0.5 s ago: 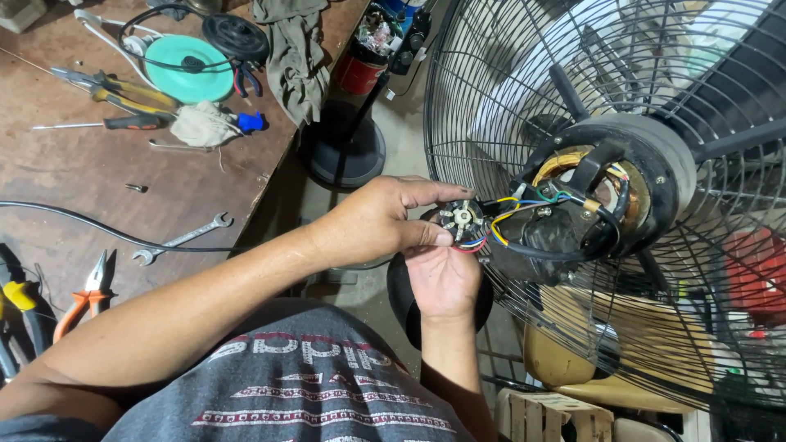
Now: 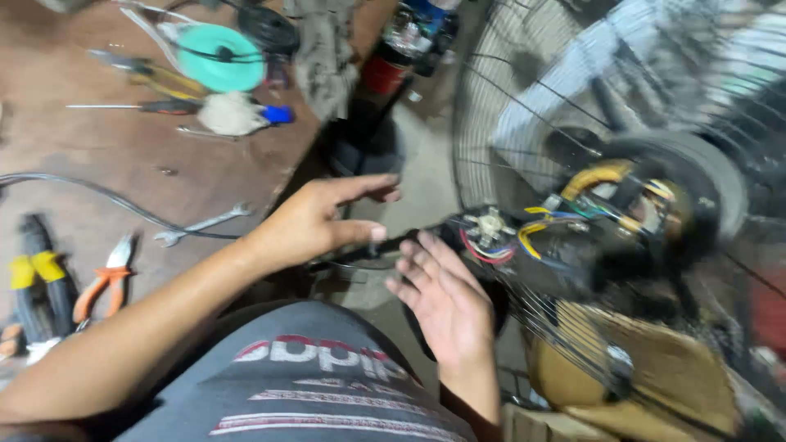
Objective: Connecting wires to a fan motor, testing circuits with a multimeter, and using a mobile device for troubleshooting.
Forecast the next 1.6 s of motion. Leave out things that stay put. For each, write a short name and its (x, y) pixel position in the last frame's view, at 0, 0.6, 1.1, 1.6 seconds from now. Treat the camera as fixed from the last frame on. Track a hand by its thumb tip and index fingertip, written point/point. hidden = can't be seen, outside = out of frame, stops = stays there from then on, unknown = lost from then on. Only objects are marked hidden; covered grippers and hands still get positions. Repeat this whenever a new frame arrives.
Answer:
black power plug with cord: hidden outside (6, 190) outside
left hand: (383, 236)/(394, 181) outside (13, 199)/(5, 191) outside
right hand: (442, 270)/(423, 236) (330, 303)/(313, 287) (264, 334)/(260, 321) (254, 343)/(253, 328)

